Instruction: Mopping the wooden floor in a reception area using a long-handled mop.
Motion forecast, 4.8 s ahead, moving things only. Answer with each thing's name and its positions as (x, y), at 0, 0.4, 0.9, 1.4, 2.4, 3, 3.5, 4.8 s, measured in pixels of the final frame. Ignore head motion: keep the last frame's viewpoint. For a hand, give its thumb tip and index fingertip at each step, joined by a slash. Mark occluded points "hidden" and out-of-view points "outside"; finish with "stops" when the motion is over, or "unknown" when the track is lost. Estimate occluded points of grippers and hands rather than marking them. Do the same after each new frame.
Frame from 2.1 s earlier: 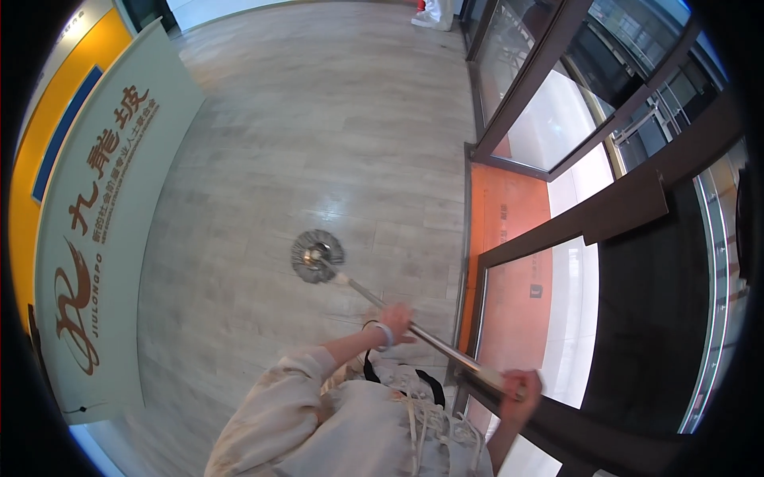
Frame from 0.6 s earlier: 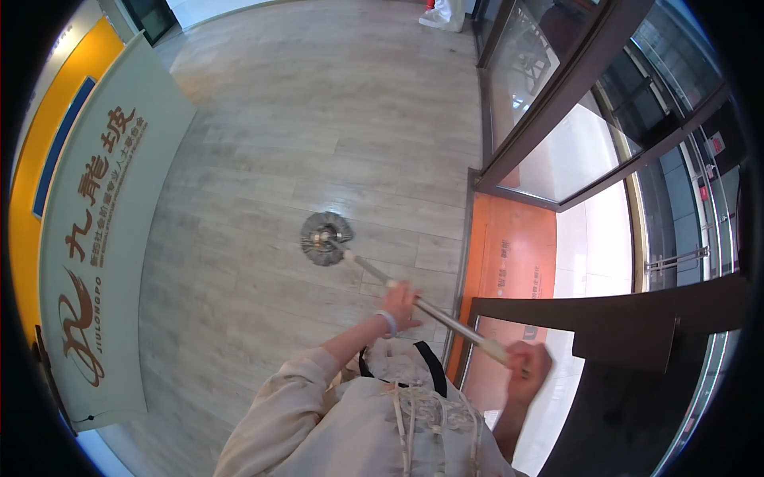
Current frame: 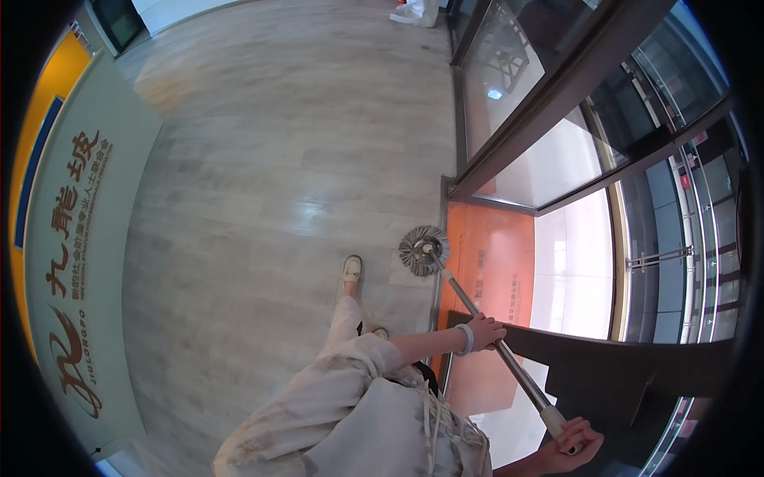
long-handled spin mop: (463, 297) (368, 210) (343, 168) (452, 164) (436, 97) (479, 87) (366, 51) (403, 25)
left hand: (490, 347)/(497, 337) (408, 266)/(415, 246) (379, 236)/(383, 206) (482, 232)/(487, 221) (468, 160)/(470, 137) (499, 140)/(504, 133) (389, 96)/(381, 84) (430, 63)/(430, 55)
right hand: (602, 438)/(582, 439) (555, 272)/(543, 286) (494, 209)/(479, 226) (614, 206)/(589, 221) (568, 95)/(563, 111) (596, 91)/(583, 99) (449, 45)/(443, 51) (489, 8)/(486, 14)

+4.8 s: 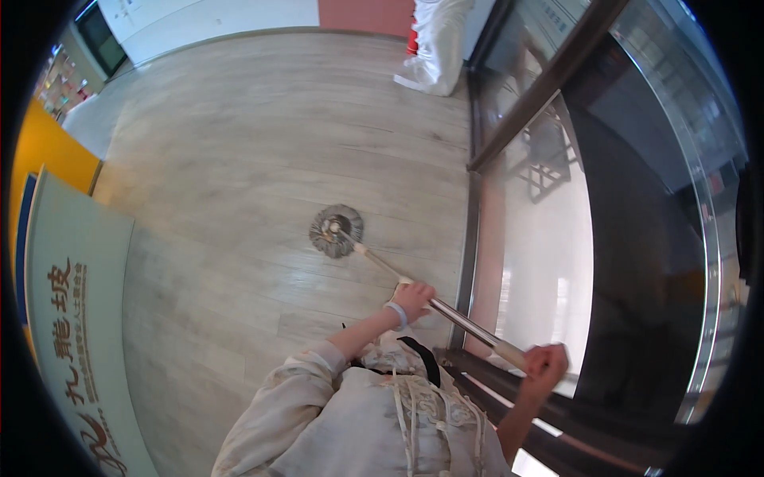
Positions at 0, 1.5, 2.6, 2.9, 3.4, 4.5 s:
long-handled spin mop: (388, 267) (404, 139) (466, 106) (428, 85) (429, 64) (489, 64)
left hand: (426, 313)/(431, 293) (443, 194)/(451, 181) (489, 168)/(495, 160) (458, 139)/(462, 130) (445, 112)/(440, 97) (450, 98)/(455, 90)
right hand: (553, 347)/(538, 363) (574, 153)/(568, 162) (565, 85)/(548, 99) (558, 90)/(549, 97) (516, 67)/(511, 70) (499, 93)/(502, 92)

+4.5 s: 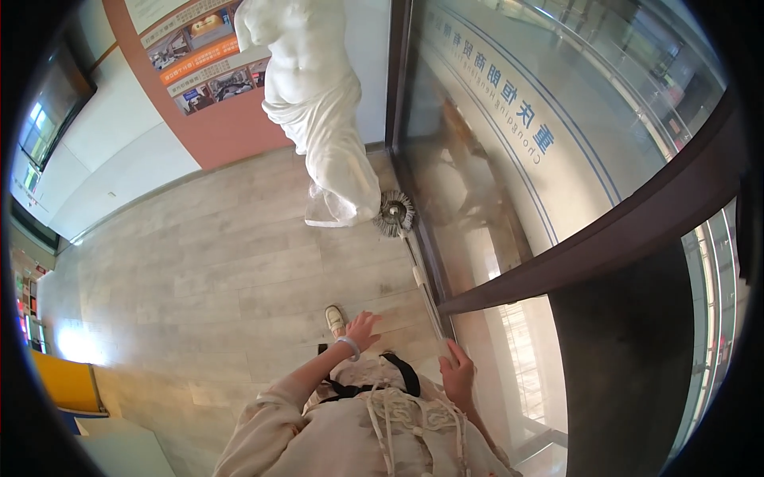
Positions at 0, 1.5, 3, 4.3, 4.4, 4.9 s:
long-handled spin mop: (419, 277) (262, 295) (326, 343) (210, 359) (205, 352) (173, 292)
left hand: (380, 339)/(383, 318) (318, 316)/(300, 295) (394, 347)/(383, 326) (270, 359)/(263, 345) (264, 354)/(256, 337) (231, 313)/(215, 295)
right hand: (447, 360)/(452, 343) (360, 332)/(357, 315) (504, 302)/(499, 323) (254, 419)/(255, 421) (239, 422)/(245, 423) (200, 316)/(200, 319)

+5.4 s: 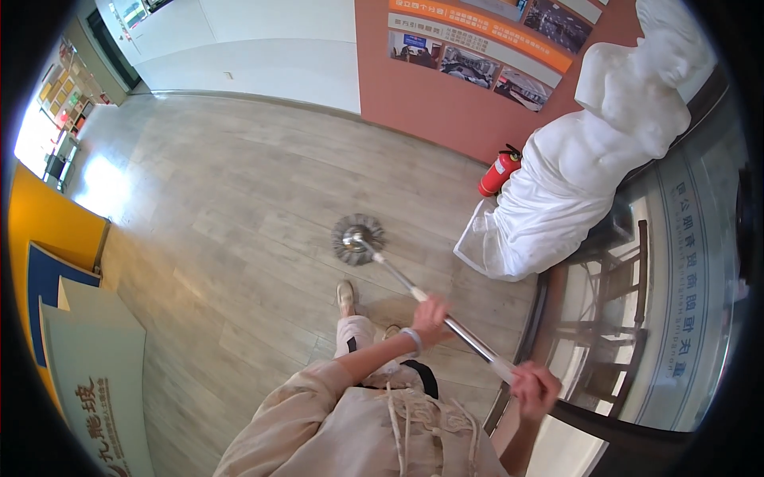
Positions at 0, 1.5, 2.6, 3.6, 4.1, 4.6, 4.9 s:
long-handled spin mop: (406, 281) (416, 157) (361, 92) (317, 79) (254, 109) (221, 129) (230, 85)
left hand: (449, 332)/(450, 303) (445, 232)/(457, 216) (396, 143)/(398, 122) (357, 106)/(358, 98) (307, 110)/(303, 106) (268, 126)/(265, 125) (272, 83)/(267, 84)
right hand: (527, 375)/(519, 376) (511, 172)/(487, 195) (449, 87)/(446, 94) (385, 42)/(379, 48) (323, 24)/(322, 31) (267, 36)/(270, 43) outside/(269, 6)

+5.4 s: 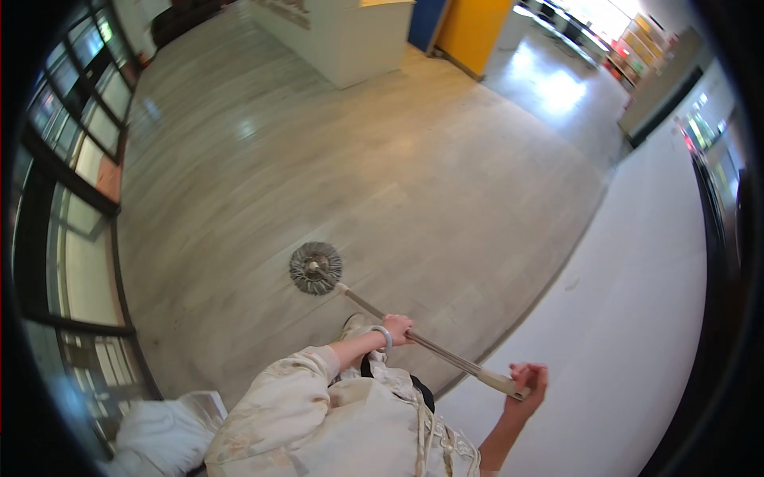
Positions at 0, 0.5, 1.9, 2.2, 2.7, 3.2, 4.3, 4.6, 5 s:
long-handled spin mop: (370, 309) (330, 267) (354, 168) (425, 115) (368, 122) (303, 123) (291, 84) (292, 72) (342, 35)
left hand: (410, 343)/(408, 332) (385, 298)/(388, 281) (391, 203)/(378, 178) (466, 154)/(463, 139) (402, 156)/(397, 143) (345, 156)/(325, 145) (327, 109)/(310, 105) (328, 96)/(309, 93) (382, 47)/(381, 37)
right hand: (541, 371)/(527, 373) (497, 279)/(485, 293) (480, 117)/(475, 126) (550, 79)/(543, 90) (478, 74)/(473, 78) (389, 70)/(386, 76) (358, 43)/(354, 47) (353, 33)/(351, 35) outside

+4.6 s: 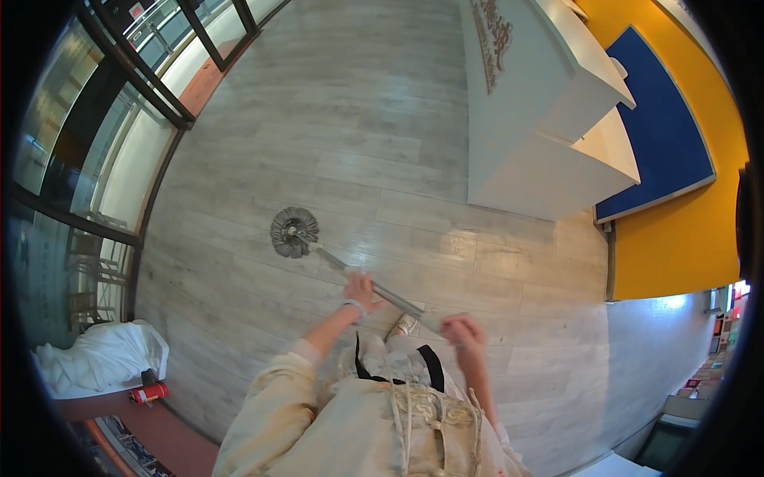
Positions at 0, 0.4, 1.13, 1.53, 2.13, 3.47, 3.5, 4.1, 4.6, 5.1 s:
long-handled spin mop: (341, 266) (470, 263) (321, 169) (365, 165) (426, 166) (323, 152) (324, 151) (322, 125) (352, 115) (479, 101)
left hand: (383, 305)/(370, 274) (506, 320)/(524, 301) (368, 220)/(359, 195) (414, 233)/(417, 202) (457, 236)/(461, 223) (336, 190)/(335, 183) (336, 190)/(334, 183) (350, 170)/(348, 162) (380, 166)/(373, 146) (498, 164)/(504, 153)
right hand: (456, 326)/(449, 327) (647, 364)/(632, 363) (422, 203)/(413, 205) (502, 202)/(489, 207) (547, 239)/(529, 240) (226, 36)/(201, 8) (224, 28)/outside (338, 162)/(327, 148) (423, 140)/(415, 132) (564, 101)/(556, 95)

